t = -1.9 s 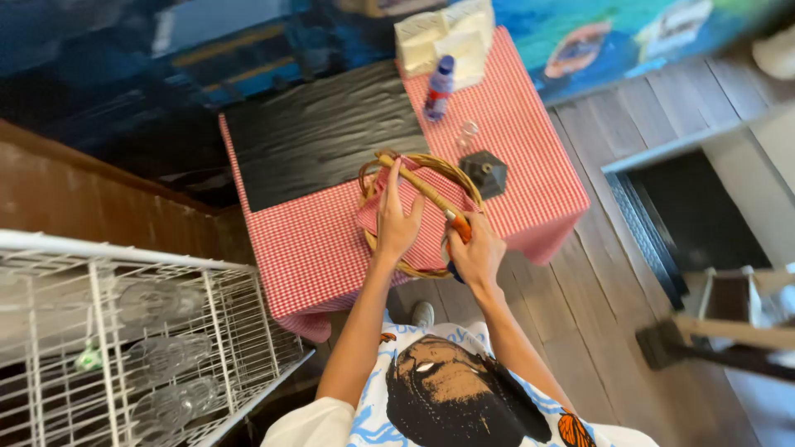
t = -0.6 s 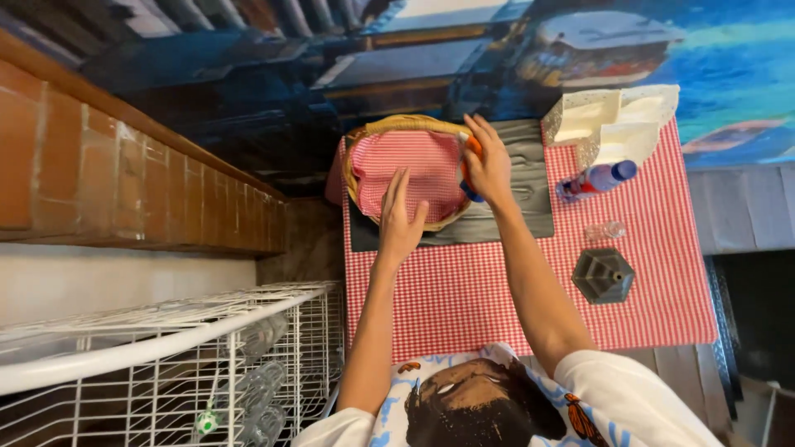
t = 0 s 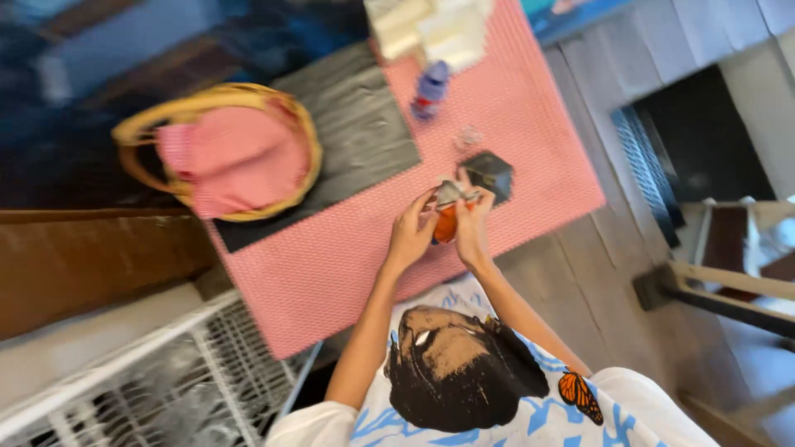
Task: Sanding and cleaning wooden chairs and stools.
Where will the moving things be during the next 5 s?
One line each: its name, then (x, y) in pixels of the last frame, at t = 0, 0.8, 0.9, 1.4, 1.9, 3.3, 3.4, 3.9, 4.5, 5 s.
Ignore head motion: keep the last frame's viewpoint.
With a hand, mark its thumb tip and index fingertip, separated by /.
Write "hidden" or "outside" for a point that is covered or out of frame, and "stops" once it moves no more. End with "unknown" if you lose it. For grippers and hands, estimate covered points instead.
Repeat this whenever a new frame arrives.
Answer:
orange, blue and cream cleaning cloth: (447, 214) (448, 213) (444, 223) (457, 228) (460, 260) (432, 252) (431, 251) (436, 248) (438, 258) (444, 267)
black hexagonal holder: (488, 178) (428, 209) (424, 222) (439, 244) (435, 231) (433, 271) (435, 252) (431, 258) (431, 258) (423, 231)
left hand: (435, 215)/(434, 188) (434, 239)/(427, 203) (436, 250)/(427, 216) (461, 267)/(434, 235) (443, 246)/(408, 231) (397, 251)/(425, 226) (400, 250)/(431, 229) (398, 250)/(425, 232) (398, 244)/(421, 234) (413, 231)/(384, 235)
right hand: (458, 201)/(468, 187) (448, 236)/(443, 211) (442, 244)/(438, 218) (463, 224)/(459, 212) (455, 258)/(452, 248) (452, 259)/(438, 245) (439, 268)/(426, 252) (434, 256)/(424, 243) (438, 268)/(429, 270) (444, 260)/(445, 252)

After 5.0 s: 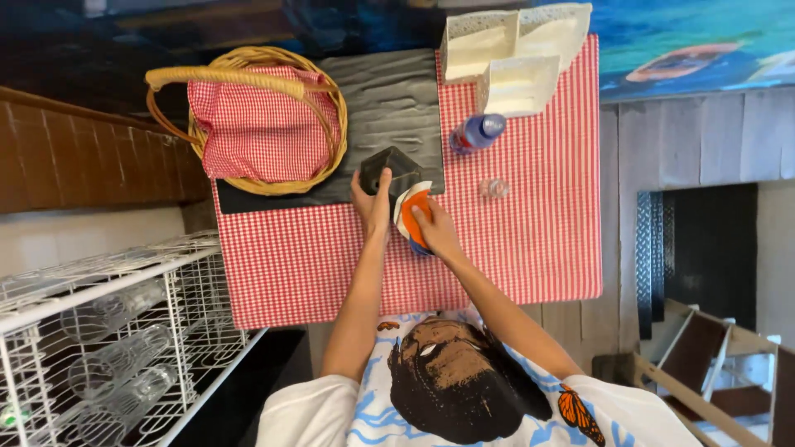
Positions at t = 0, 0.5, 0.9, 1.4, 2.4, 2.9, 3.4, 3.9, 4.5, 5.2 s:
orange, blue and cream cleaning cloth: (415, 215) (408, 192) (476, 231) (479, 211) (413, 131) (458, 8) (515, 116) (510, 229) (497, 305) outside
black hexagonal holder: (389, 173) (377, 141) (377, 141) (377, 141) (377, 141) (377, 141) (377, 141) hidden hidden hidden
small clear glass shaker: (494, 189) (494, 189) (494, 189) (498, 217) (405, 98) outside hidden hidden hidden hidden
left hand: (387, 171)/(357, 171) (388, 182)/(359, 159) (480, 205)/(459, 172) (482, 213)/(473, 191) (403, 112)/(398, 84) outside (539, 99)/(529, 109) (517, 211)/(531, 225) (534, 295)/(539, 312) outside
right hand: (416, 207)/(419, 199) (411, 185)/(420, 170) (484, 225)/(476, 225) (490, 201)/(481, 191) (423, 124)/(411, 117) (473, 8)/(465, 2) (528, 124)/(533, 118) (514, 232)/(520, 237) (477, 313)/(479, 304) outside

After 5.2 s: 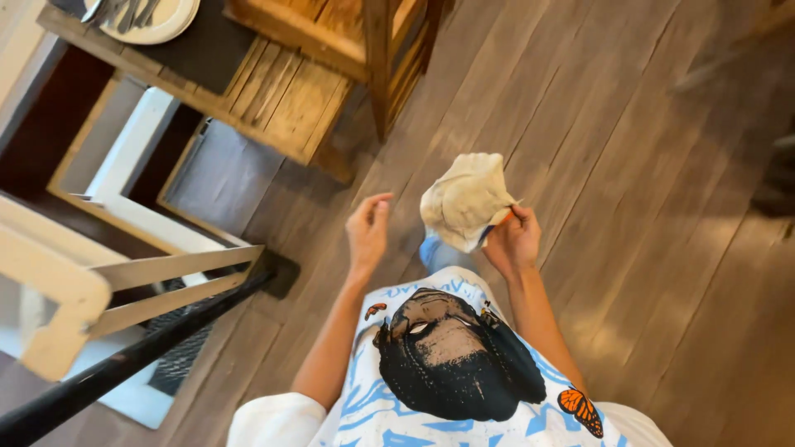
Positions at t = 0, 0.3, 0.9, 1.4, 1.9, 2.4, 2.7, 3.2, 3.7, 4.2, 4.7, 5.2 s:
orange, blue and cream cleaning cloth: (467, 201) (464, 95) outside outside outside outside outside outside outside outside outside outside
left hand: (383, 201)/(390, 195) (361, 112)/(373, 106) outside outside outside outside outside outside outside outside outside outside
right hand: (514, 203)/(480, 185) (510, 73)/(474, 75) (352, 10)/outside outside (321, 1)/outside outside (352, 9)/(324, 1) (348, 11)/outside outside (308, 1)/outside outside outside

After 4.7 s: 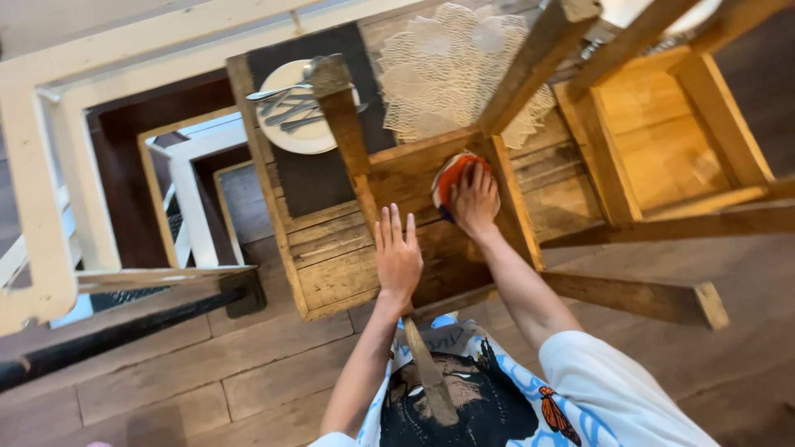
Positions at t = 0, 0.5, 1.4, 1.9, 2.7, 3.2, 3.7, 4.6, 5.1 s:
orange, blue and cream cleaning cloth: (460, 184) (471, 255) (385, 224) (363, 195) (400, 269) (372, 204) (382, 221) (361, 227) (357, 186)
left hand: (411, 240)/(409, 213) (420, 242)/(406, 228) (376, 238)/(376, 216) (402, 256)/(390, 240) (386, 265)/(388, 245) (402, 265)/(387, 245) (405, 264)/(394, 244) (379, 244)/(369, 230) (372, 190)/(351, 175)
right hand: (453, 186)/(469, 163) (470, 263)/(470, 246) (392, 252)/(389, 219) (367, 196)/(382, 160) (406, 263)/(399, 250) (376, 199)/(381, 177) (386, 215)/(389, 201) (386, 232)/(377, 209) (394, 233)/(390, 218)

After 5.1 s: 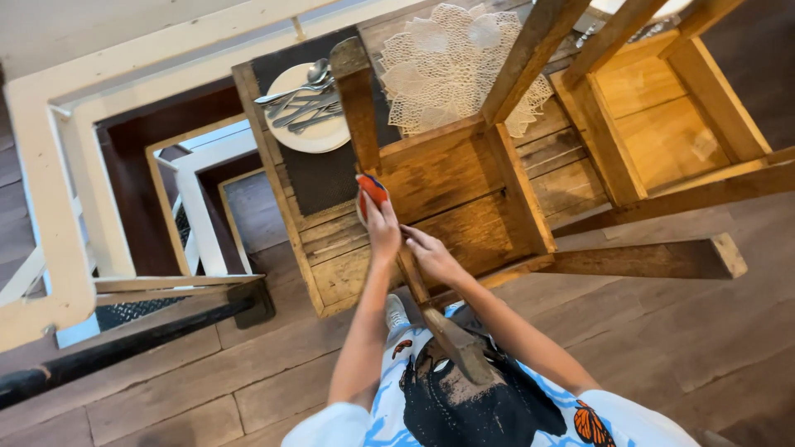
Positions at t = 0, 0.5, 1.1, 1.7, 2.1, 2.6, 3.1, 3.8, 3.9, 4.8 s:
orange, blue and cream cleaning cloth: (370, 196) (375, 204) (427, 274) (442, 335) (521, 332) (486, 296) (479, 296) (470, 295) (471, 300) (584, 337)
left hand: (385, 199)/(363, 186) (383, 203)/(367, 184) (435, 282)/(422, 268) (434, 330)/(432, 328) (530, 355)/(513, 324) (469, 329)/(432, 327) (474, 341)/(442, 323) (462, 329)/(437, 319) (462, 331)/(436, 321) (538, 374)/(509, 380)
right hand: (409, 241)/(404, 226) (412, 252)/(405, 225) (427, 249)/(417, 221) (498, 296)/(491, 285) (533, 333)/(530, 321) (510, 291)/(502, 260) (463, 329)/(463, 313) (458, 320)/(459, 308) (471, 316)/(474, 309) (599, 339)/(592, 324)

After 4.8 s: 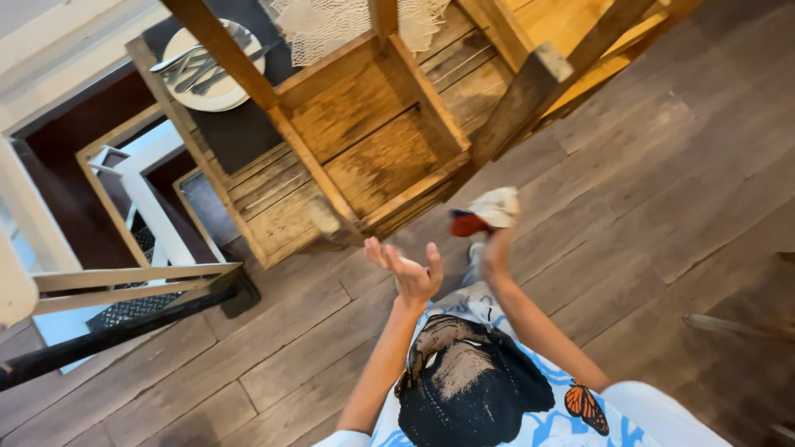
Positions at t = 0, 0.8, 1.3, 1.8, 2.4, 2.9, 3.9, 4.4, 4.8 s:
orange, blue and cream cleaning cloth: (486, 212) (490, 153) (493, 117) (497, 71) (401, 67) (433, 102) (453, 114) (494, 149) (452, 191)
left hand: (430, 245)/(388, 245) (548, 106)/(505, 78) (549, 96)/(480, 85) (492, 83)/(470, 67) (437, 85)/(419, 80) (443, 89)/(433, 76) (438, 93)/(426, 84) (474, 136)/(462, 124) (461, 218)/(450, 206)
right hand: (497, 210)/(492, 199) (493, 130)/(476, 113) (493, 107)/(471, 108) (509, 63)/(496, 63) (402, 72)/(409, 39) (435, 99)/(427, 97) (451, 109)/(446, 119) (498, 128)/(485, 138) (456, 184)/(444, 195)

